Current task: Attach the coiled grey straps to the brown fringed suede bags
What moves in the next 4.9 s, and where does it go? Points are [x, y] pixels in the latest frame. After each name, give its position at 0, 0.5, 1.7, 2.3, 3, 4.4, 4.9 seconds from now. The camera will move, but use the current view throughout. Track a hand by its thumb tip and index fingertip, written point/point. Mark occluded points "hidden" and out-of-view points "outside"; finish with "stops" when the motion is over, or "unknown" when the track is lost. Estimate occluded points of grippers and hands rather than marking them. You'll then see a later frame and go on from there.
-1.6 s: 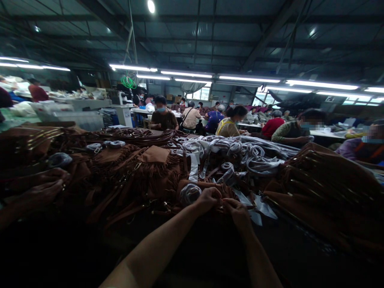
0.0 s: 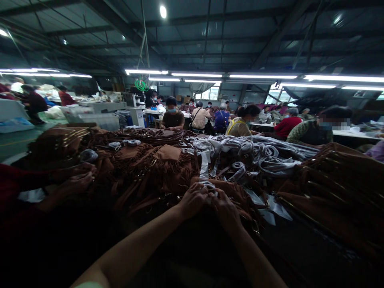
brown fringed suede bag: [223, 196] [225, 199] [216, 192] [213, 192] [212, 189] [299, 192] [295, 189]
coiled grey strap: [206, 187] [205, 218] hidden hidden hidden hidden hidden
left hand: [210, 201]/[212, 196] [207, 201]/[206, 201] [187, 203]/[190, 194] [187, 199]/[189, 200] [180, 190]/[181, 190] [189, 197]/[188, 201] [173, 162]/[169, 155]
right hand: [215, 203]/[208, 194] [223, 221]/[215, 212] [220, 204]/[217, 204] [185, 205]/[183, 206] [240, 211]/[242, 217] [328, 199]/[314, 190] unknown

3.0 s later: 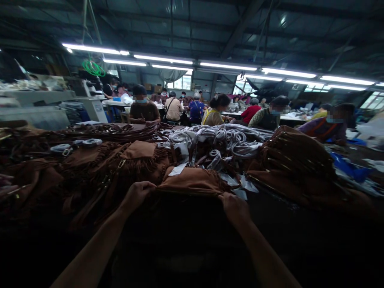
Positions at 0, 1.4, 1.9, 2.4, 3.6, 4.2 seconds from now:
brown fringed suede bag: [191, 182] [264, 165] [268, 167] [273, 168] stops
brown fringed suede bag: [139, 150] [139, 150] [141, 150] [148, 151] [206, 193] [206, 189]
left hand: [158, 188]/[159, 188] [169, 194]/[168, 197] [146, 159]/[140, 152] [161, 151]/[158, 151] unknown
right hand: [219, 195]/[221, 200] [282, 169]/[273, 165] unknown

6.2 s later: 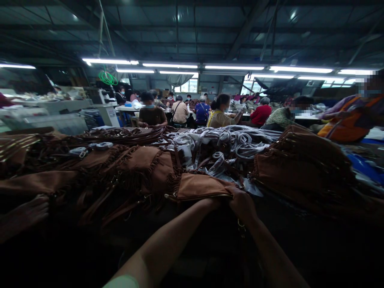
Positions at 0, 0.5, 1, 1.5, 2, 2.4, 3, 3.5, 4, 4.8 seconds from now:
brown fringed suede bag: [203, 187] [202, 191] [205, 193] [205, 192] [205, 191] [204, 192] [204, 191] [205, 192] [204, 191] [212, 192]
right hand: [230, 196]/[224, 188] [218, 198]/[216, 200] [248, 192]/[245, 192] [260, 185]/[260, 187] [272, 179]/[271, 180] [242, 200]/[241, 201] [230, 219]/[230, 226] [225, 224]/[225, 213] [221, 200]/[221, 200] [222, 201]/[219, 201]

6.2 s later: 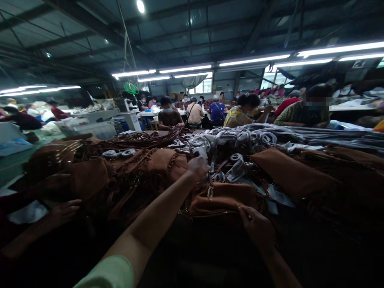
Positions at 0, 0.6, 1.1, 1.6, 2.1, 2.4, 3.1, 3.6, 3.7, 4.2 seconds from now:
coiled grey strap: [200, 156] [201, 184] [209, 192] stops
left hand: [211, 170]/[203, 166] [224, 193]/[226, 192] [235, 201]/[234, 200] [240, 202]/[239, 204] [239, 192]/[239, 194] [240, 194]/[242, 196] [240, 200]/[242, 198] [242, 201]/[240, 197] [241, 202]/[240, 197] [242, 207]/[239, 200]
right hand: [240, 210]/[238, 208] [241, 210]/[239, 209] [242, 205]/[237, 206] [240, 204]/[236, 206] [252, 201]/[254, 195] [251, 192]/[253, 188] [245, 198]/[245, 196] [243, 201]/[241, 200] [242, 202]/[241, 201] [240, 204]/[239, 204]

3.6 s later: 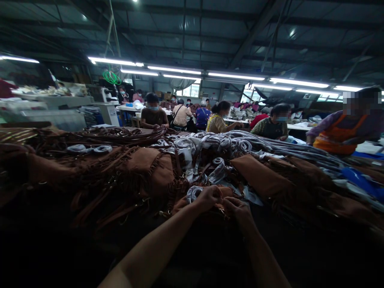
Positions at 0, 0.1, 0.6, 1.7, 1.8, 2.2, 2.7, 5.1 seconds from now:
brown fringed suede bag: [209, 200] [209, 200] [207, 200] [215, 205] [215, 203] [210, 197] [205, 194] [204, 200]
coiled grey strap: [194, 194] [194, 195] [195, 194] [186, 228] [186, 235] [208, 209] hidden hidden
left hand: [223, 201]/[221, 197] [222, 202]/[221, 197] [223, 206]/[221, 200] [198, 193]/[197, 202] [199, 191]/[199, 195] [200, 193]/[199, 192] [202, 201]/[199, 200] [169, 201]/[172, 201]
right hand: [224, 201]/[222, 200] [224, 201]/[222, 201] [221, 203]/[220, 203] [205, 231]/[190, 221] [206, 236]/[191, 227] [224, 217]/[210, 211] [216, 209]/[207, 207] [236, 225]/[239, 234]

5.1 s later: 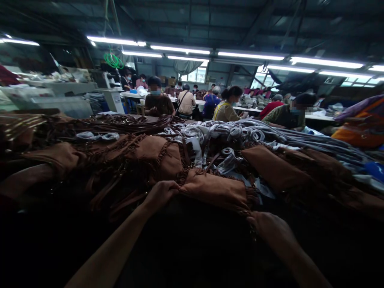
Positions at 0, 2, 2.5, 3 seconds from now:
brown fringed suede bag: [149, 148] [154, 147] [193, 173] [212, 185]
left hand: [179, 191]/[182, 191] [163, 148]/[164, 146] [203, 191]/[198, 197] [185, 194]/[181, 200]

